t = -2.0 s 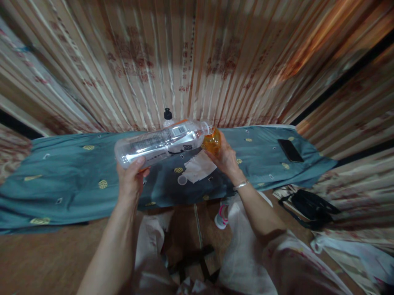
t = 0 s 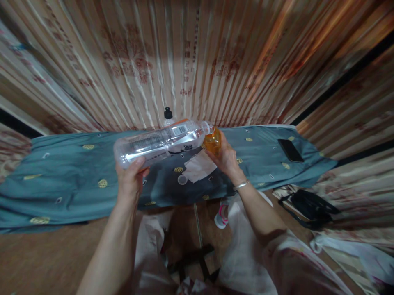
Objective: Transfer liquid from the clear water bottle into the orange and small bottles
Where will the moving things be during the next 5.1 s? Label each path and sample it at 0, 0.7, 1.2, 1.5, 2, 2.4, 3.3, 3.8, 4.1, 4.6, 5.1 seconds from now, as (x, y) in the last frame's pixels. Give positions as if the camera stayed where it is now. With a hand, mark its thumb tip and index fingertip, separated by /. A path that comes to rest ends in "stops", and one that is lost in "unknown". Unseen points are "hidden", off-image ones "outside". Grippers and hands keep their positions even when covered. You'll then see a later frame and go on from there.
large clear water bottle: (162, 143) (161, 145) (158, 147) (158, 147) (157, 149) (156, 149) (156, 147) (156, 147) (156, 145) (159, 143) (159, 143)
left hand: (146, 157)/(133, 144) (144, 157)/(132, 144) (142, 158)/(131, 144) (141, 159)/(129, 144) (139, 163)/(128, 148) (140, 160)/(128, 145) (142, 161)/(128, 143) (141, 160)/(128, 146) (140, 159)/(129, 148) (145, 156)/(130, 143) (145, 157)/(131, 143)

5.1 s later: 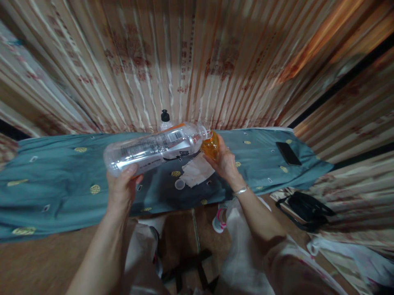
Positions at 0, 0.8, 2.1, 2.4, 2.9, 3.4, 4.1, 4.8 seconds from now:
left hand: (140, 163)/(126, 148) (139, 164)/(122, 145) (138, 165)/(119, 142) (139, 165)/(121, 143) (139, 165)/(120, 142) (139, 165)/(122, 144) (140, 164)/(118, 140) (140, 164)/(123, 144)

